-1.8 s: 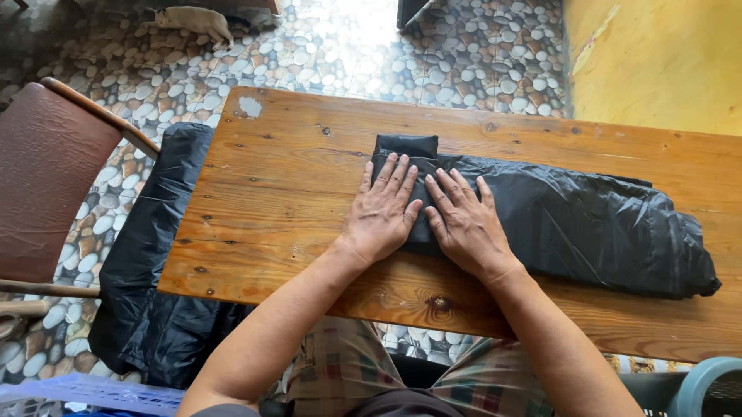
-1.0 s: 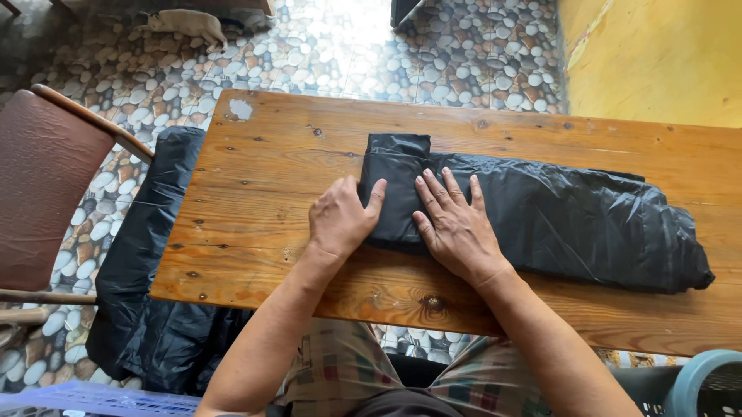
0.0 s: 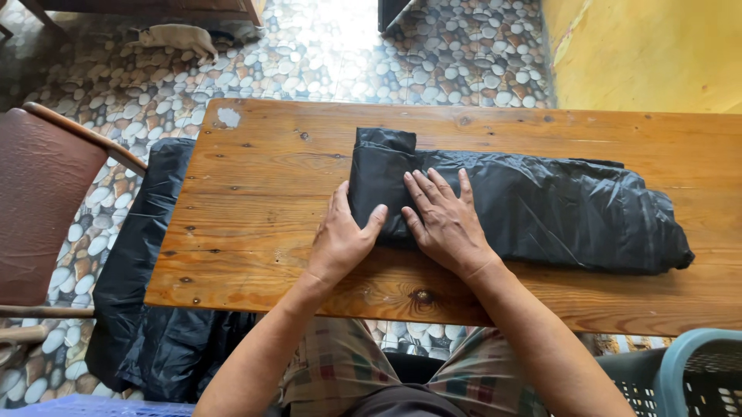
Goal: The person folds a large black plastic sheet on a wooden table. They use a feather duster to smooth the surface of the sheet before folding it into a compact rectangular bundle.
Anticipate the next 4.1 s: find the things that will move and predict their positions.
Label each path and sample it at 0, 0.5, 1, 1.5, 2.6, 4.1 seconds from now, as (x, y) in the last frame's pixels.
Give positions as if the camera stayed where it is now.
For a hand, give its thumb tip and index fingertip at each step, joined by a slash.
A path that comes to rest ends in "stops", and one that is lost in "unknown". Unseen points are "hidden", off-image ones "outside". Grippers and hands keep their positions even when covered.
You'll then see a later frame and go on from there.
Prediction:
left hand: (382, 207)/(348, 182) (401, 222)/(398, 186) (403, 223)/(398, 189) (417, 238)/(396, 186) (408, 253)/(392, 187) (396, 258)/(394, 189)
right hand: (402, 211)/(405, 175) (403, 212)/(406, 178) (490, 195)/(501, 168) (632, 258)/(657, 255) (412, 244)/(419, 212) (408, 240)/(410, 202)

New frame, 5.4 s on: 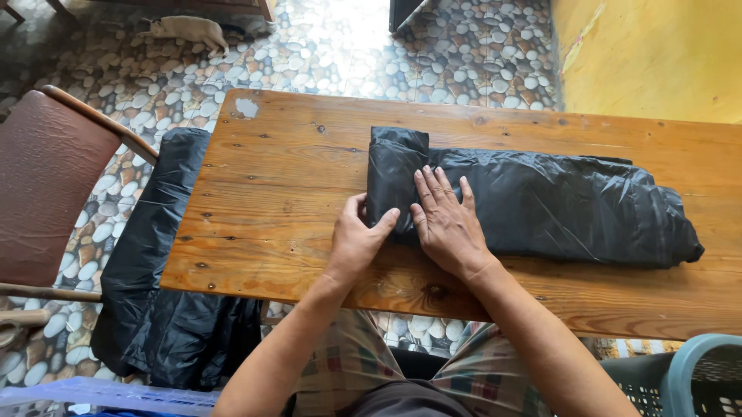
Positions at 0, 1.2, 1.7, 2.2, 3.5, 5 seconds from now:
black plastic sheet: (527, 205) (517, 200) (521, 197) (522, 198) (516, 185) (514, 189)
left hand: (401, 210)/(375, 193) (389, 214)/(355, 181) (415, 231)/(390, 184) (424, 243)/(414, 176) (408, 231)/(408, 171) (405, 222)/(396, 166)
right hand: (412, 207)/(416, 174) (412, 206)/(410, 177) (458, 208)/(465, 180) (650, 245)/(682, 251) (572, 210)/(597, 208) (546, 221)/(548, 215)

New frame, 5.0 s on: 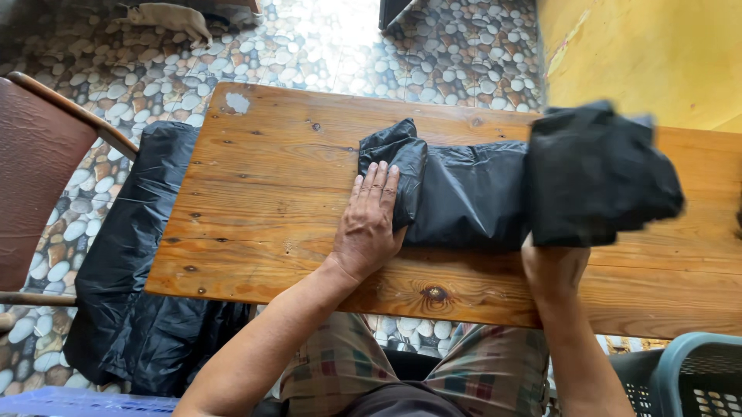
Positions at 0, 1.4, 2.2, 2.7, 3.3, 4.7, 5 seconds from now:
black plastic sheet: (512, 192) (521, 204) (523, 209) (529, 208) (541, 206) (516, 203) (512, 203)
left hand: (403, 224)/(396, 167) (400, 225)/(410, 181) (395, 209)/(369, 168) (402, 207)/(375, 187) (447, 216)/(417, 165) (392, 223)/(358, 173) (373, 218)/(342, 166)
right hand: (541, 224)/(543, 218) (665, 231)/(678, 224) (415, 227)/(413, 200) (423, 222)/(421, 192) (441, 215)/(429, 185) (429, 224)/(417, 192) (428, 225)/(416, 195)

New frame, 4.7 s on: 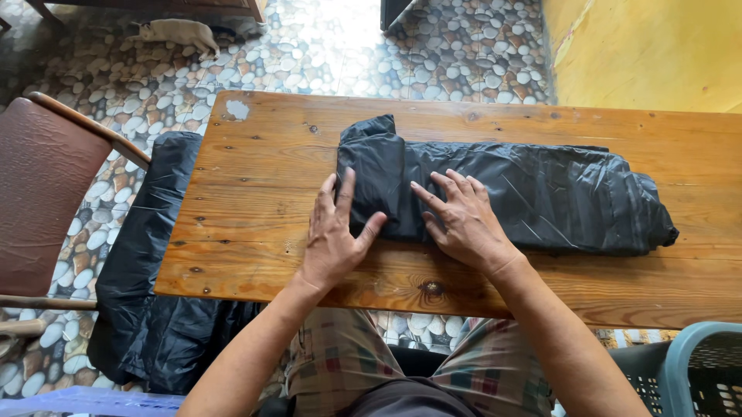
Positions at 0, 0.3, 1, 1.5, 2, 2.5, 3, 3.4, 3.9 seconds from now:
black plastic sheet: (508, 193) (505, 193) (473, 191) (438, 188) (441, 189) (407, 187) (419, 191) (413, 195) (445, 229)
left hand: (385, 218)/(349, 170) (368, 214)/(334, 164) (280, 190)/(254, 172) (280, 190)/(264, 183) (265, 192)/(252, 185) (234, 190)/(223, 187) (204, 184)/(219, 182) (201, 199)/(209, 178) (306, 356)/(294, 299)
right hand: (424, 218)/(411, 187) (423, 219)/(411, 190) (415, 217)/(407, 189) (300, 227)/(294, 189) (292, 234)/(285, 194) (397, 234)/(409, 190) (626, 242)/(644, 246) (632, 241)/(671, 242) (324, 350)/(347, 277)

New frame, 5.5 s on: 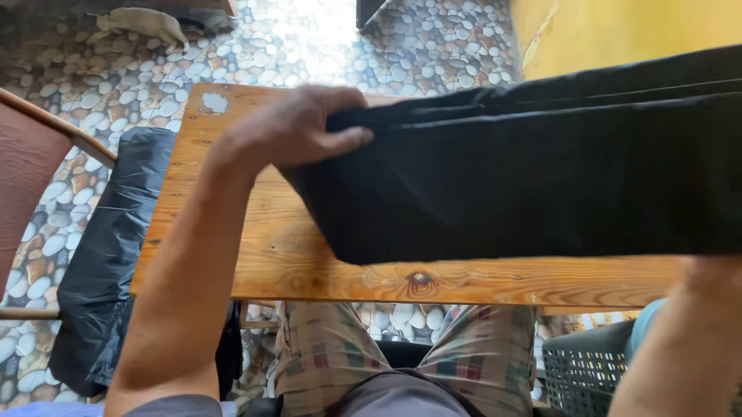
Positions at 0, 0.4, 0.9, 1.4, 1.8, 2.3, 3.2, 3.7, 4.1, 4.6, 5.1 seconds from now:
black plastic sheet: (522, 180) (467, 212) (467, 182) (466, 183) (459, 180) (450, 180) (442, 179) (449, 180) (462, 180) (479, 181) (489, 181)
left hand: (367, 141)/(370, 119) (350, 174)/(315, 171) (339, 146)/(319, 99) (378, 177)/(368, 140) (331, 154)/(324, 129) (304, 146)/(305, 127) (261, 131)/(253, 121) (266, 208)/(263, 215) (319, 196)/(291, 188) (324, 213)/(310, 170) (333, 220)/(346, 177)

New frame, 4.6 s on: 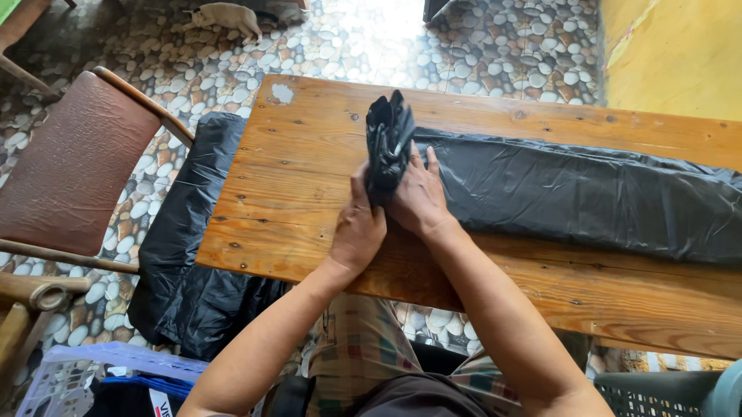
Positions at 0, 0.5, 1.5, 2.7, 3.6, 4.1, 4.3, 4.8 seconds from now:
black plastic sheet: (545, 191) (558, 192) (569, 193) (573, 192) (591, 197) (597, 196) (597, 194) (582, 194)
left hand: (376, 208)/(367, 164) (384, 216)/(401, 175) (421, 162)/(413, 124) (416, 189)/(383, 150) (442, 211)/(423, 152) (459, 225)/(459, 170) (450, 225)/(459, 167) (440, 229)/(457, 187)
right hand: (383, 189)/(380, 153) (423, 179)/(433, 144) (431, 192)/(429, 163) (429, 191)/(432, 159) (456, 184)/(453, 159) (483, 154)/(488, 151) (499, 162)/(513, 133) (489, 183)/(486, 154)

